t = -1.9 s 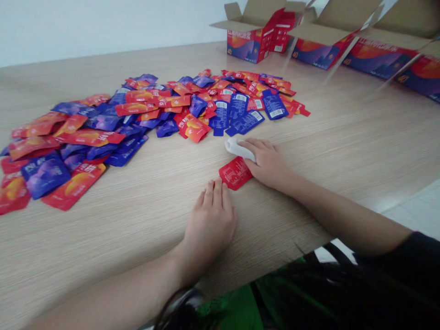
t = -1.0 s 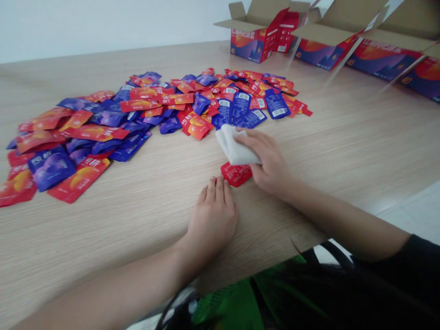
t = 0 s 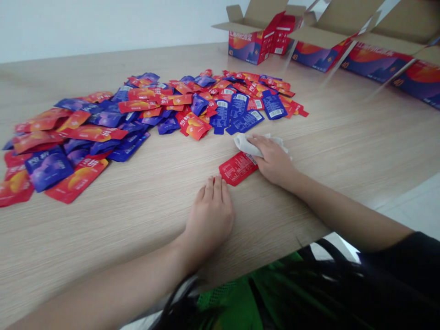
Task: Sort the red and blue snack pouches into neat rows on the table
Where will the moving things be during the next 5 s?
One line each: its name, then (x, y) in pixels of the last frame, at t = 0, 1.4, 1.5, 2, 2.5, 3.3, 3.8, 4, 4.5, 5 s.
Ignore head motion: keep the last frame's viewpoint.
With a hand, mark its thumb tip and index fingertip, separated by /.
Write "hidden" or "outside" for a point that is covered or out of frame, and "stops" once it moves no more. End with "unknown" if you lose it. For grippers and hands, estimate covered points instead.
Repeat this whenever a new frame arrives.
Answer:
white wiping cloth: (253, 145) (240, 136) (225, 170) (226, 154) (243, 144) (236, 125) (238, 125) (240, 128) (245, 125) (249, 125)
red snack pouch: (240, 167) (239, 167) (242, 165) (236, 175) (239, 166) (213, 125) (221, 123) stops
red snack pouch: (78, 179) (78, 179) (78, 179) (78, 179) (78, 179) (78, 179) (81, 180) (130, 179) (203, 182) (235, 167)
left hand: (227, 204)/(225, 182) (229, 203)/(224, 183) (230, 203)/(223, 192) (229, 202)/(224, 187) (229, 203)/(224, 183) (218, 145)/(213, 138) (79, 194)/(73, 186) (145, 202)/(129, 191) (192, 200)/(188, 169) (239, 194)/(229, 172)
right hand: (254, 154)/(246, 138) (246, 157)/(233, 133) (232, 180)/(214, 164) (237, 170)/(221, 147) (250, 159)/(237, 137) (237, 133)/(223, 119) (237, 135)/(225, 121) (240, 135)/(228, 120) (245, 135)/(234, 122) (255, 141)/(240, 113)

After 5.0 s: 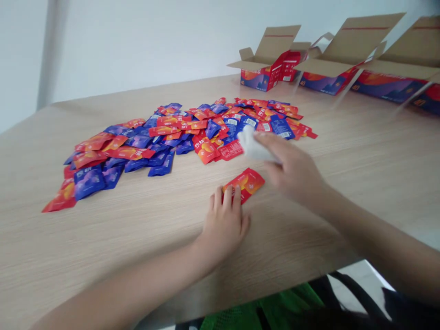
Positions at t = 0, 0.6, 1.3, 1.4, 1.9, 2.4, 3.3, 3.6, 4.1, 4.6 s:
white wiping cloth: (256, 148) (236, 174) (234, 189) (243, 164) (239, 162) (237, 163) (232, 190) (233, 175) (230, 185) (231, 190)
red snack pouch: (244, 185) (241, 194) (239, 188) (240, 186) (238, 185) (236, 185) (235, 187) (237, 191) (237, 200) (237, 192)
left hand: (247, 212)/(239, 190) (243, 232)/(239, 207) (239, 226)/(235, 207) (237, 225)/(236, 207) (234, 226)/(235, 208) (234, 224)/(234, 205) (241, 226)/(234, 207) (238, 225)/(235, 207) (229, 226)/(233, 210) (232, 229)/(235, 213)
right hand: (261, 163)/(248, 138) (240, 193)/(231, 174) (239, 194)/(227, 176) (241, 184)/(234, 167) (241, 185)/(229, 167) (239, 186)/(228, 167) (238, 192)/(222, 178) (239, 189)/(224, 175) (236, 194)/(221, 180) (237, 194)/(221, 182)

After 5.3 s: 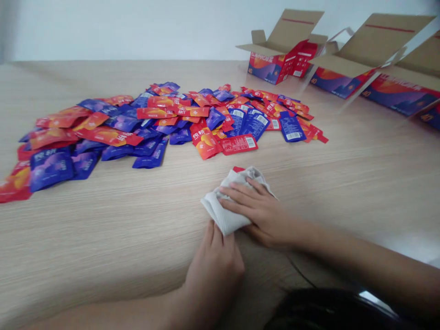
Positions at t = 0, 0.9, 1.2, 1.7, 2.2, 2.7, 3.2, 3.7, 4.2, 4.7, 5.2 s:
white wiping cloth: (232, 202) (259, 153) (256, 156) (236, 173) (240, 179) (268, 145) (231, 184) (235, 190) (238, 181) (243, 170) (248, 159)
red snack pouch: (238, 183) (233, 179) (233, 180) (235, 193) (235, 202) (239, 186) (239, 203) (235, 202) (231, 200) (233, 192) (234, 188)
left hand: (231, 241)/(231, 223) (221, 198)/(225, 198) (227, 211)/(223, 188) (232, 228)/(232, 208) (235, 238)/(236, 216) (239, 240)/(239, 211) (233, 239)/(234, 217) (236, 238)/(234, 215) (236, 238)/(231, 219) (232, 237)/(233, 214) (232, 235)/(229, 216)
right hand: (239, 202)/(219, 185) (262, 162)/(254, 154) (261, 163)/(254, 153) (240, 193)/(227, 174) (245, 192)/(227, 176) (271, 167)/(259, 145) (237, 198)/(224, 182) (238, 198)/(223, 182) (240, 192)/(227, 175) (246, 185)/(230, 171) (244, 188)/(230, 173)

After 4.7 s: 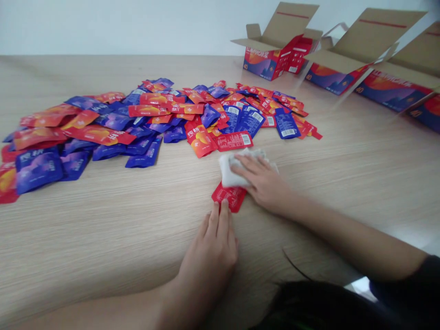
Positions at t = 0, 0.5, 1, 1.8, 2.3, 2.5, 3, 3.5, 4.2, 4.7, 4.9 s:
white wiping cloth: (241, 169) (246, 158) (245, 159) (245, 161) (287, 140) (286, 147) (279, 153) (277, 157) (279, 156) (280, 155) (280, 152)
red snack pouch: (231, 192) (233, 188) (236, 188) (234, 186) (225, 158) (240, 134) (247, 142) stops
blue snack pouch: hidden hidden hidden hidden hidden hidden (184, 68) (161, 81) (160, 40) (236, 203) (245, 205)
left hand: (230, 236)/(231, 213) (230, 234)/(227, 215) (232, 235)/(229, 215) (233, 237)/(228, 212) (243, 190)/(244, 166) (240, 155)/(244, 143) (189, 74)/(190, 70) (169, 90)/(161, 88) (163, 49)/(152, 52) (226, 215)/(234, 208) (251, 235)/(244, 216)

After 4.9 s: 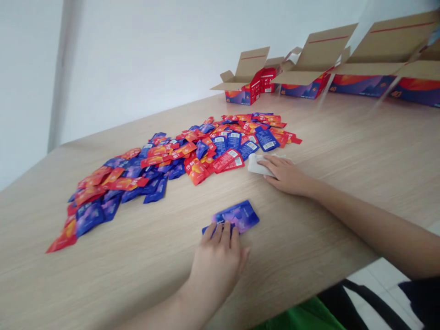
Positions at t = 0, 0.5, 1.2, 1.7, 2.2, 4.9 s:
white wiping cloth: (263, 165) (262, 159) (244, 207) (229, 192) (236, 196) (301, 111)
blue snack pouch: (235, 218) (245, 204) (236, 213) (248, 213) (244, 217) (251, 207)
left hand: (242, 244)/(237, 229) (232, 243)/(234, 218) (228, 243)/(235, 219) (229, 248)/(229, 226) (227, 252)/(228, 231) unknown
right hand: (265, 177)/(259, 164) (273, 165)/(261, 155) (238, 203)/(236, 202) (247, 203)/(231, 182) (242, 218)/(228, 200) unknown

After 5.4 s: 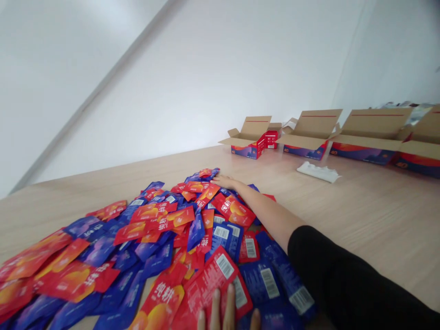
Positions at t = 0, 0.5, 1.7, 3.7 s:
red snack pouch: hidden (198, 317) outside hidden
blue snack pouch: (280, 329) outside hidden hidden
pile of red and blue pouches: hidden (168, 250) (121, 276) (94, 316)

